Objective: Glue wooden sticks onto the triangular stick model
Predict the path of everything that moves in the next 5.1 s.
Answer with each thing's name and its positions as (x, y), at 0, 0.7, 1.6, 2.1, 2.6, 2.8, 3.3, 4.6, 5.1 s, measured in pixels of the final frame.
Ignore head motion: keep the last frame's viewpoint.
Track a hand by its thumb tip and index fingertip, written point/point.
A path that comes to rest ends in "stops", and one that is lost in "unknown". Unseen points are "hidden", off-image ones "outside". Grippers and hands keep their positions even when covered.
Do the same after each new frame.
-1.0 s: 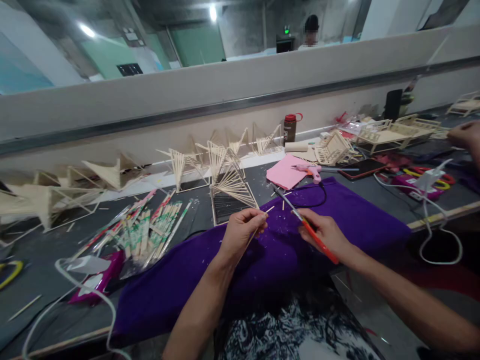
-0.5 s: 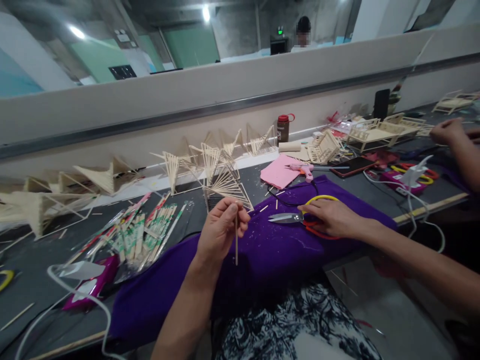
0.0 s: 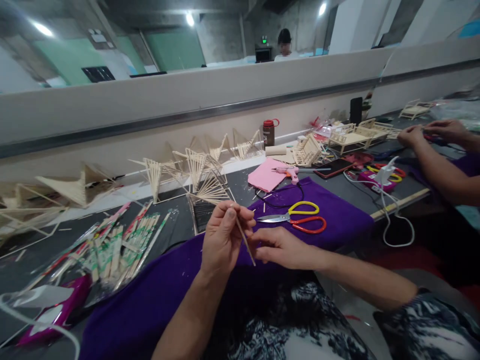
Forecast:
pink hot glue gun: (288, 172) (288, 171) (279, 158) (266, 167) (263, 172) (261, 176) (261, 180) stops
thin wooden stick: (242, 230) (252, 230) (247, 229) (246, 229) (246, 230) (244, 228) (239, 226) stops
left hand: (235, 210)/(237, 209) (253, 209)/(257, 214) (246, 210)/(251, 214) (246, 210)/(251, 214) (245, 210)/(251, 214) (244, 209)/(250, 213) (241, 209)/(243, 213) stops
right hand: (257, 253)/(252, 254) (292, 174)/(296, 178) (282, 166)/(274, 160) (275, 182)/(265, 172) (270, 178)/(263, 177) (268, 181)/(263, 180) (271, 185)/(268, 190) (269, 189)/(270, 196) (269, 189)/(269, 197)

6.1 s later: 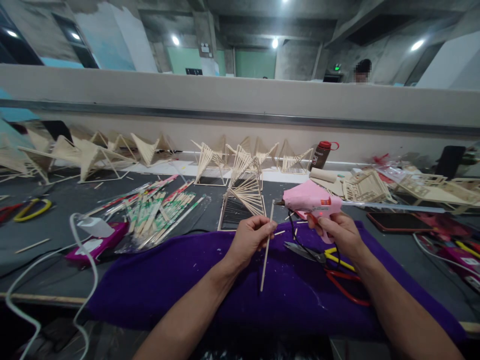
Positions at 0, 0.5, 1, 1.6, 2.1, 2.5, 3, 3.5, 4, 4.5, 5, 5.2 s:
thin wooden stick: (267, 244) (225, 199) (213, 195) stops
left hand: (277, 223)/(273, 230) (237, 200)/(237, 200) (215, 192)/(216, 192) (218, 192)/(219, 192) stops

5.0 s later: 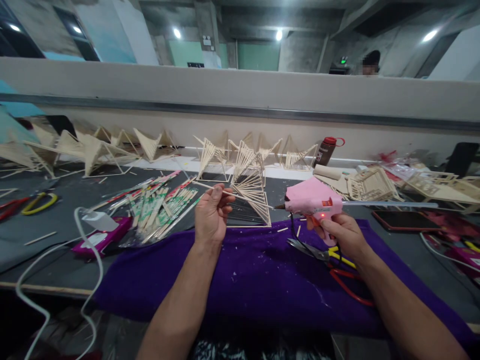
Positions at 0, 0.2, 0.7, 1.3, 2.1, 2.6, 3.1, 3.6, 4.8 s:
pink hot glue gun: (316, 207) (316, 207) (318, 204) (325, 193) (332, 194) (330, 190) (328, 197) (325, 202) (325, 202)
thin wooden stick: (218, 189) (219, 189) (218, 189) (217, 189) (227, 191) (227, 191) (237, 198) (257, 194) (244, 202)
left hand: (222, 187)/(222, 188) (222, 187)/(222, 188) (219, 187)/(221, 187) (220, 185)/(221, 186) (228, 187)/(229, 187) (230, 187)/(230, 188) (228, 189)/(230, 190) (253, 185)/(256, 184) (226, 197)/(226, 187)
right hand: (319, 221)/(312, 227) (319, 221)/(312, 225) (321, 218)/(313, 222) (332, 203)/(325, 209) (337, 193)/(334, 197) (336, 205)/(331, 193) (331, 204)/(334, 204) (266, 205)/(260, 205) unknown

